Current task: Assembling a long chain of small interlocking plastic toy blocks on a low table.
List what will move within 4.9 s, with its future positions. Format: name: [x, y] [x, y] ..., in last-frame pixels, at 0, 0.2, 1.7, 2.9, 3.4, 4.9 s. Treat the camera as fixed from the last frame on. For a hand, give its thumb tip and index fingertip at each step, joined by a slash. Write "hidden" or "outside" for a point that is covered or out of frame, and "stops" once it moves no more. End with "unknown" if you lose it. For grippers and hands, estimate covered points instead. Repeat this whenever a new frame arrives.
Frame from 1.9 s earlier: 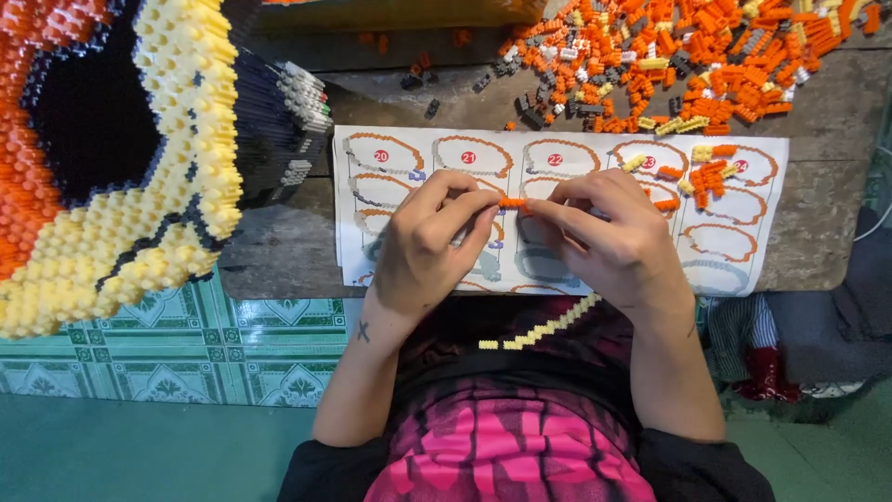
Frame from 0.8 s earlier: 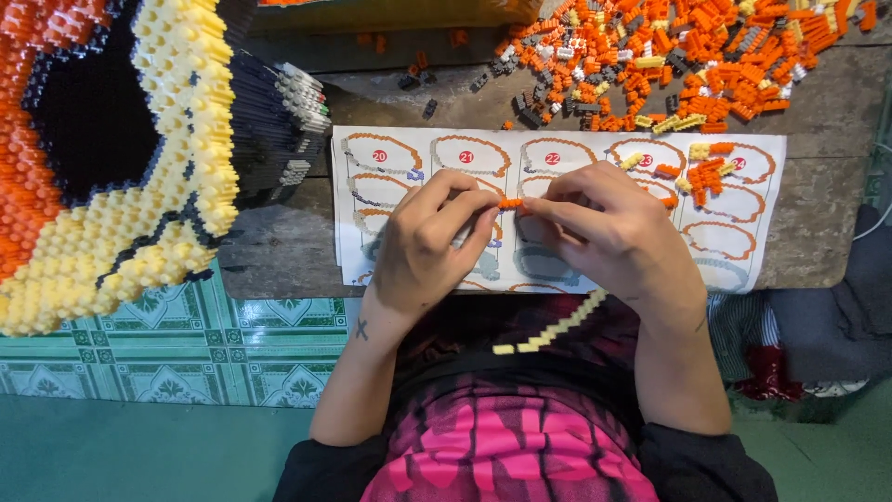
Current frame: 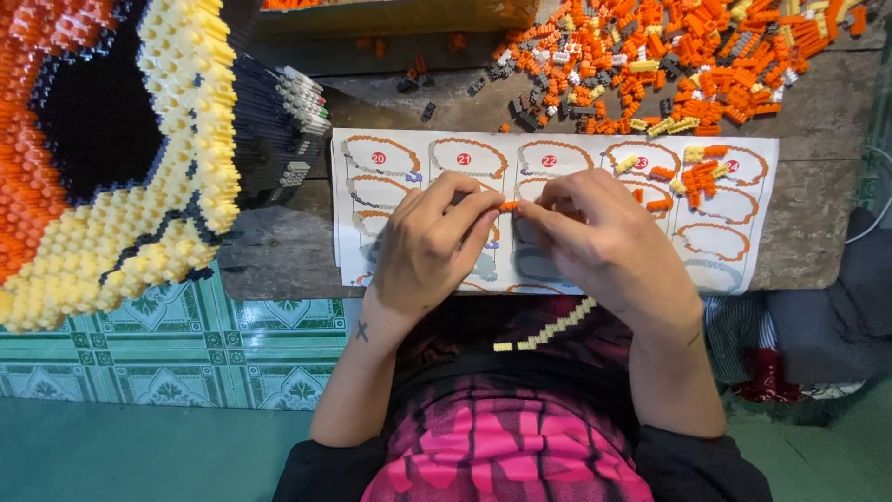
short orange block chain: [510, 205] [514, 207] [508, 202] [496, 199] stops
left hand: [488, 214]/[496, 196] [488, 216]/[497, 199] [499, 247]/[507, 234] [484, 199]/[481, 199] [489, 202]/[484, 199] [493, 204]/[495, 198]
right hand: [541, 235]/[518, 205] [549, 236]/[528, 205] [513, 239]/[502, 241] [523, 199]/[510, 196] [519, 204]/[504, 200] [510, 204]/[500, 201]

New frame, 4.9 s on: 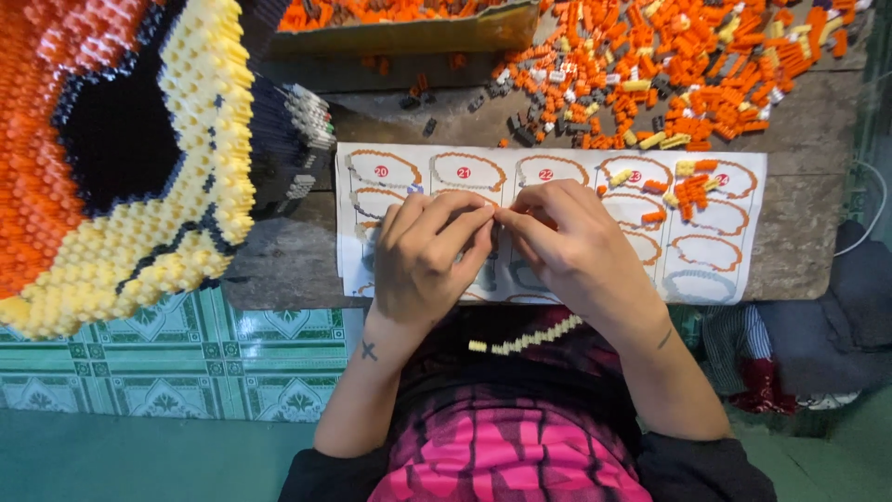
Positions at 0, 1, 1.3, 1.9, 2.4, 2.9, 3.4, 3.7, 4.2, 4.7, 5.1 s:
small orange block: hidden hidden [484, 188] [467, 216] [475, 218] [478, 220] [476, 219] hidden hidden hidden hidden
left hand: [495, 217]/[496, 211] [676, 163]/[667, 164] [472, 199]/[478, 174] [463, 227]/[462, 204] [464, 223]/[466, 210] [464, 225]/[468, 210] [463, 226]/[467, 211] [465, 223]/[467, 213] [687, 219]/[680, 220] [709, 219]/[695, 220] [467, 189]/[469, 172]
right hand: [511, 217]/[501, 213] [532, 238]/[517, 222] [527, 235]/[498, 207] [504, 232]/[489, 205] [503, 232]/[488, 212] [507, 237]/[486, 220] [508, 240]/[485, 219] [509, 238]/[481, 214] [489, 227]/[507, 203] [485, 233]/[499, 213] [535, 234]/[513, 205]

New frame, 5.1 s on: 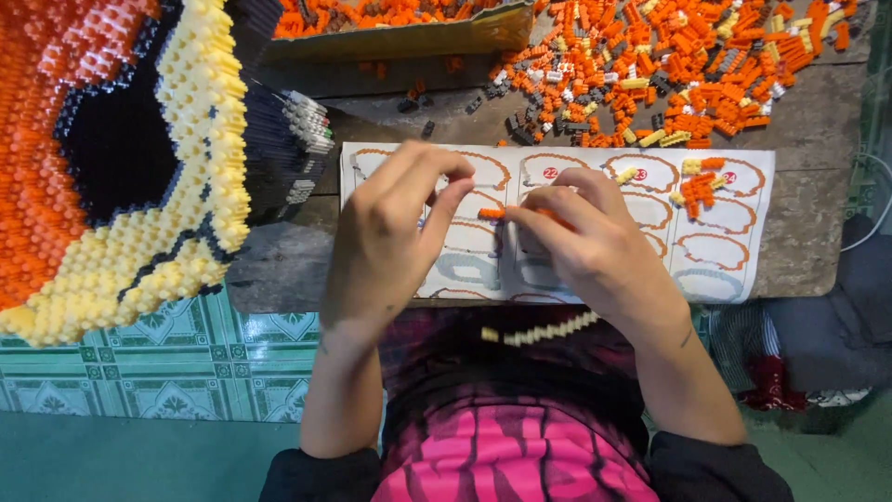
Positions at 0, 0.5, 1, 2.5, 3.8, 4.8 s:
left hand: [465, 189]/[467, 173] [474, 229]/[471, 220] [466, 228]/[469, 218] [470, 221]/[470, 220] stops
right hand: [534, 234]/[511, 205] [529, 222]/[512, 195] [525, 236]/[497, 199] [507, 221]/[489, 215] stops

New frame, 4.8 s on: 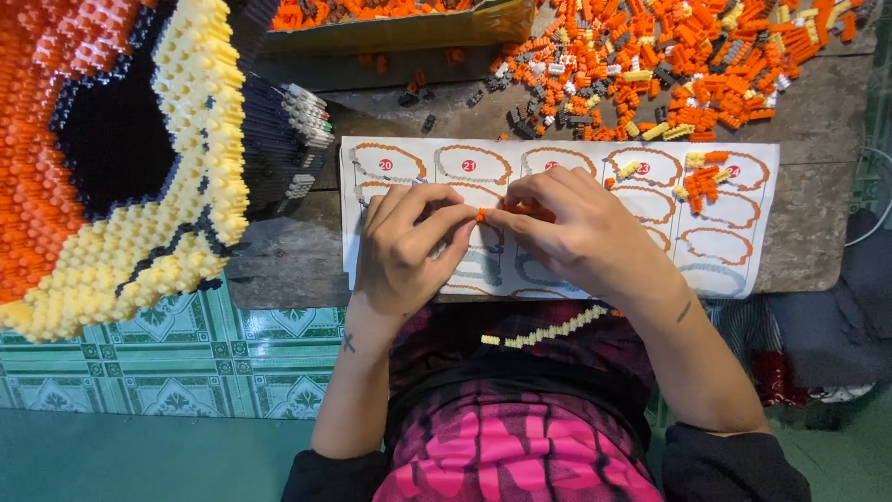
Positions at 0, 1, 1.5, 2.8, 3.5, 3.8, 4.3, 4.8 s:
small orange block: [716, 156] [716, 156] [716, 156] [501, 140] [463, 213] [466, 213] [472, 212] [477, 212]
left hand: [474, 218]/[474, 216] [475, 214]/[475, 209] [466, 209]/[477, 202] [487, 156]/[501, 130] [447, 224]/[455, 207] [458, 225]/[467, 200] [464, 218]/[461, 204] [464, 218]/[463, 205]
right hand: [508, 216]/[492, 210] [509, 213]/[498, 206] [508, 213]/[497, 206] [521, 228]/[485, 208] [530, 236]/[481, 202] [528, 234]/[490, 197] [519, 230]/[492, 202] [512, 227]/[489, 204]

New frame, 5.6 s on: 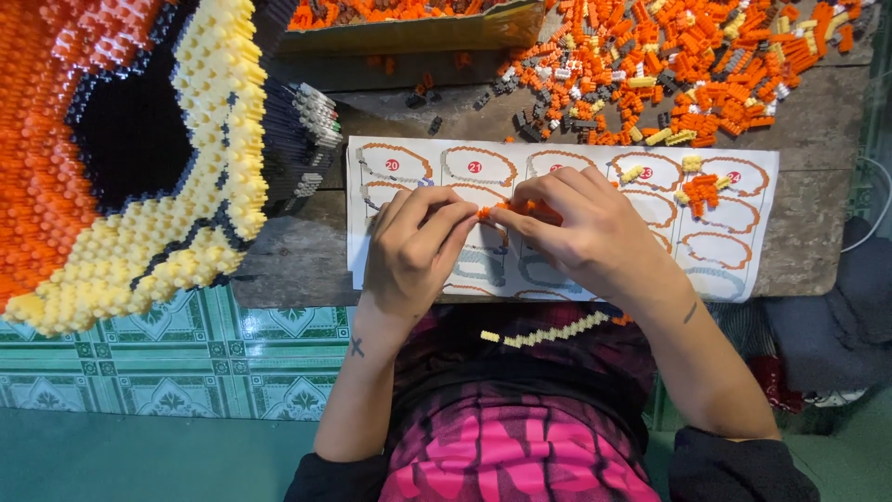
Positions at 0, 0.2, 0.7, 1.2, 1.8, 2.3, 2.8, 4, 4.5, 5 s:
left hand: [469, 218]/[471, 204] [471, 217]/[471, 205] [470, 226]/[477, 209] [470, 223]/[479, 209] [474, 231]/[484, 213] [472, 227]/[481, 212] [466, 221]/[472, 214] [468, 225]/[473, 208] [432, 106]/[437, 87] [422, 91]/[427, 89]
right hand: [519, 229]/[492, 207] [517, 229]/[491, 209] [525, 235]/[482, 205] [510, 233]/[492, 210] [523, 233]/[487, 208] [516, 232]/[495, 210] [517, 231]/[493, 209] [506, 229]/[487, 210] [510, 208]/[499, 203] [512, 213]/[502, 206]

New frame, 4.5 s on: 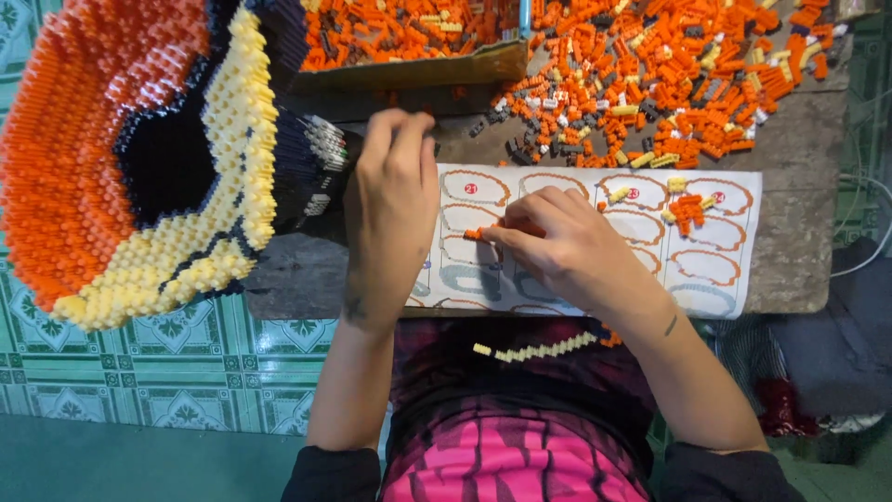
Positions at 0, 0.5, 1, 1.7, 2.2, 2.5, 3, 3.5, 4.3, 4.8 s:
left hand: [427, 143]/[431, 126] [420, 129]/[424, 128] [449, 229]/[451, 220] [460, 243]/[462, 241] [460, 243]/[466, 240] [462, 241]/[458, 233] stops
right hand: [503, 233]/[491, 228] [505, 237]/[495, 231] [505, 237]/[489, 226] [504, 233]/[491, 225] [505, 232]/[489, 219] [503, 231]/[487, 189] [509, 237]/[483, 223] [513, 236]/[478, 224] [512, 235]/[481, 223] [508, 235]/[474, 227]

